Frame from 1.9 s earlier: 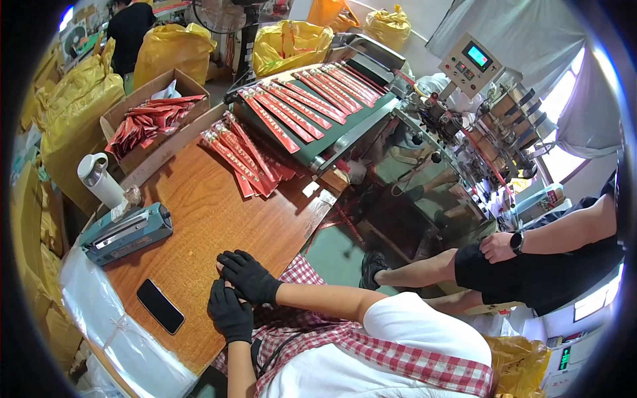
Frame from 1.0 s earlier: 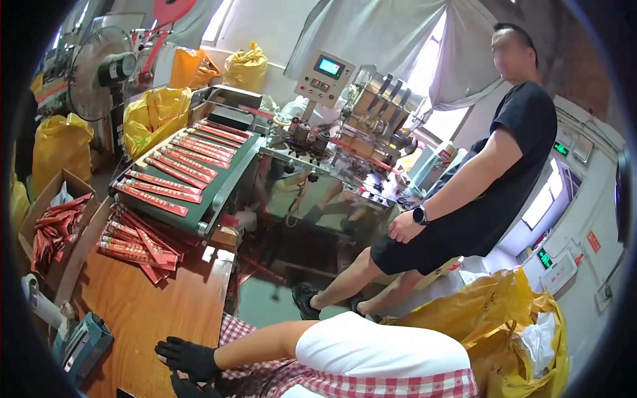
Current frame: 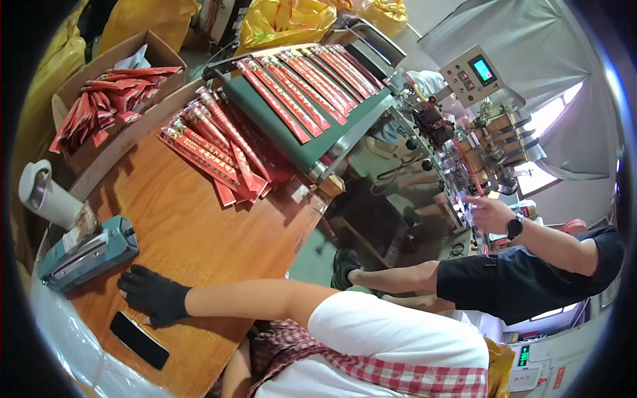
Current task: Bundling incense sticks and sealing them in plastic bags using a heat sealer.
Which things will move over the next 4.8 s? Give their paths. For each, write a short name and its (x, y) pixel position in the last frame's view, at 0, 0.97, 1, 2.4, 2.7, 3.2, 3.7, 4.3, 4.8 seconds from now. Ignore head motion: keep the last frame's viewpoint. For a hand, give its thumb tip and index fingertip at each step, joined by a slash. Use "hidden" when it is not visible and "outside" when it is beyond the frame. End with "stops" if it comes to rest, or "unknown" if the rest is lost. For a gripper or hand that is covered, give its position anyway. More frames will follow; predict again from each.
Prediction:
white thermos bottle: (50, 197) (50, 197) (50, 197) (47, 199) (59, 185) (88, 166) (84, 159) stops
teal heat sealer: (90, 255) (90, 255) (90, 255) (78, 263) (75, 260) (72, 246) stops
bundle of red incense packets: (214, 149) (214, 149) (214, 149) (214, 149) (214, 149) (214, 149) (214, 149) (214, 149) (213, 164)
left hand: (280, 311)/(271, 298) (261, 337)/(250, 327) (260, 342)/(248, 332) (137, 275)/(109, 241) (141, 256)/(114, 221) (125, 222)/(93, 206) (179, 290)/(142, 269) (182, 300)/(151, 290) (161, 221)/(128, 220)
right hand: (149, 324)/(128, 293) (146, 296)/(132, 278) (145, 294)/(129, 273) (37, 204)/(37, 157) (51, 189)/(43, 147) (79, 156)/(64, 119) (144, 269)/(133, 257) (289, 175)/(295, 171) (248, 169)/(250, 162)

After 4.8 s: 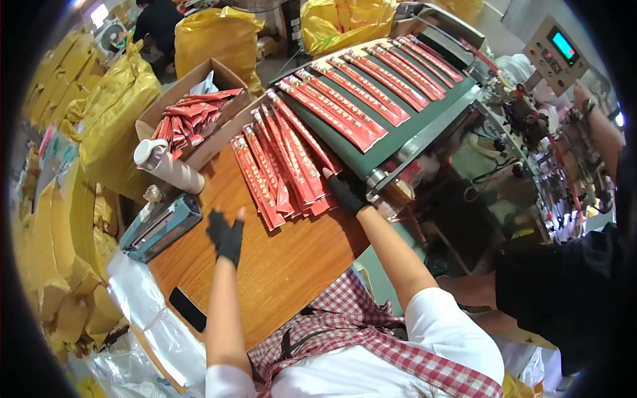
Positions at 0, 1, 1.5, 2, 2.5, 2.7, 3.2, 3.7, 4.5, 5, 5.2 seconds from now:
bundle of red incense packets: (282, 169) (264, 290) (248, 305) (188, 297) (214, 310) (218, 326) (225, 347) (223, 361) (232, 345) (224, 355) (243, 338)
clear plastic bag: hidden hidden hidden hidden hidden hidden hidden (147, 359) (168, 337) (152, 342) (161, 339)
left hand: (242, 213)/(215, 209) (242, 288)/(226, 283) (238, 277)/(240, 268) (230, 323)/(174, 282) (215, 324)/(189, 273) (213, 311)/(200, 281) (195, 328)/(207, 292) (188, 345)/(211, 313) (186, 355)/(186, 355) (166, 337)/(170, 330) (157, 347)/(169, 345)
right hand: (323, 173)/(329, 165) (297, 180)/(306, 153) (241, 297)/(236, 281) (235, 333)/(201, 254) (245, 342)/(208, 263) (216, 333)/(196, 285) (190, 317)/(173, 297) (182, 333)/(171, 314) (184, 306)/(179, 301) (173, 336)/(174, 334) (189, 305)/(186, 303)

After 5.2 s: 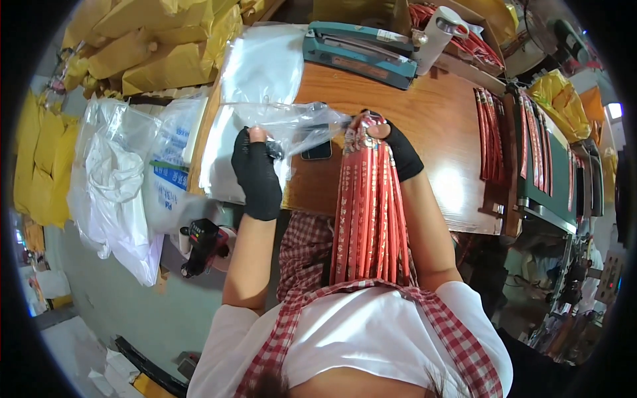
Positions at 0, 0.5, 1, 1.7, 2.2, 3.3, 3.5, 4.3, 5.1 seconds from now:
bundle of red incense packets: (370, 202) (379, 222) (388, 192) (391, 155) (378, 146) stops
clear plastic bag: (289, 124) (373, 114) (400, 142) (390, 140) (373, 133) stops
left hand: (262, 128)/(276, 139) (437, 171)/(430, 168) (395, 191)/(384, 195) (400, 190)/(390, 187) (415, 192)/(410, 185) stops
right hand: (371, 129)/(352, 124) (404, 124)/(384, 104) (410, 205)/(386, 204) (423, 201)/(427, 197) (424, 206)/(434, 203) stops

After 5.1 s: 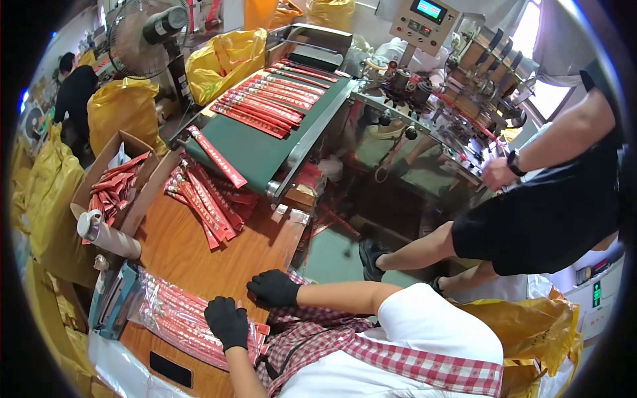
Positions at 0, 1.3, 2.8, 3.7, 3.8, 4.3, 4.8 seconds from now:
bundle of red incense packets: (207, 199) (207, 199) (205, 205) (206, 261) stops
left hand: (239, 303)/(232, 307) (241, 303)/(234, 308) (230, 301)/(223, 304) (203, 268)/(176, 266) (203, 269)/(175, 267) (194, 268)/(171, 266) (201, 280)/(176, 271)
right hand: (257, 297)/(255, 288) (259, 301)/(256, 289) (218, 234)/(212, 201) (226, 265)/(220, 243) (230, 266)/(225, 246) (250, 256)/(245, 232) (256, 252)/(250, 232)

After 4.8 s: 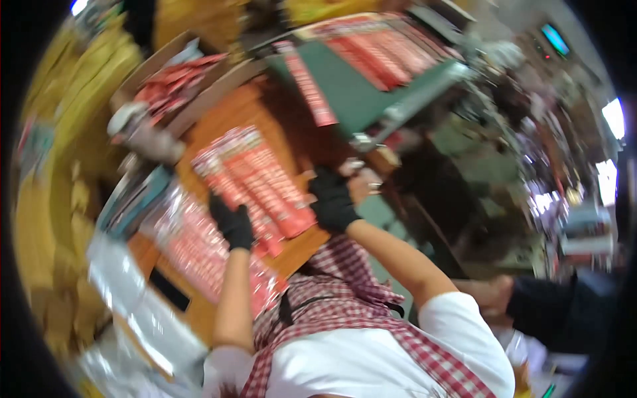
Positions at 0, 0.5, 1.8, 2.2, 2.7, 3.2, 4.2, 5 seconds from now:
bundle of red incense packets: (254, 189) (254, 192) (234, 186) stops
bundle of red incense packets: (383, 50) (383, 50) (375, 45) (365, 57) (360, 68) (360, 71) (320, 91) (242, 152)
left hand: (239, 204)/(217, 188) (240, 204)/(220, 193) (348, 113)/(336, 82) (375, 90)/(352, 54) (372, 89)/(354, 55) (374, 89)/(356, 56) (320, 71)/(305, 75) (310, 224)/(261, 167)
right hand: (313, 197)/(314, 174) (317, 194)/(316, 168) (373, 68)/(374, 64) (432, 62)/(439, 62) (429, 42)/(442, 51) (427, 39)/(438, 46) (342, 103)/(364, 80) (288, 227)/(304, 153)

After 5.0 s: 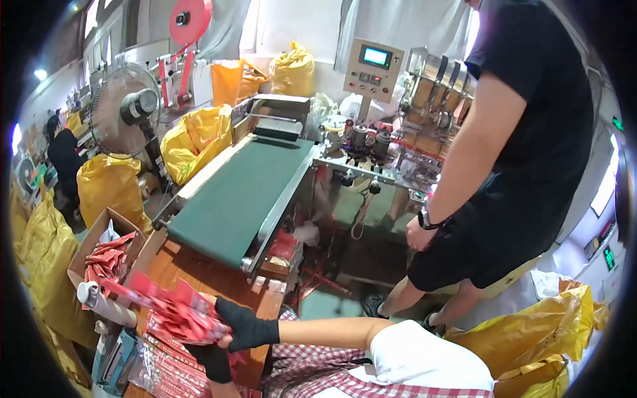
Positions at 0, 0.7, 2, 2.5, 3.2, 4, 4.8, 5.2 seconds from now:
bundle of red incense packets: (169, 333) (169, 333) (169, 333) (169, 333) (169, 333) (191, 343) (193, 335) (221, 350)
bundle of red incense packets: (174, 308) (214, 345) (243, 382) (241, 346) (318, 293) stops
left hand: (227, 339)/(182, 313) (244, 359)/(182, 328) (253, 391)/(244, 383) (252, 363)/(250, 353) (273, 384)/(273, 378) (249, 395)/(241, 391) outside outside
right hand: (218, 347)/(202, 294) (228, 368)/(205, 315) outside/(253, 396) (280, 394)/(258, 361) (341, 318)/(347, 317) (232, 361)/(222, 336) (207, 356)/(198, 322) (264, 373)/(248, 345)

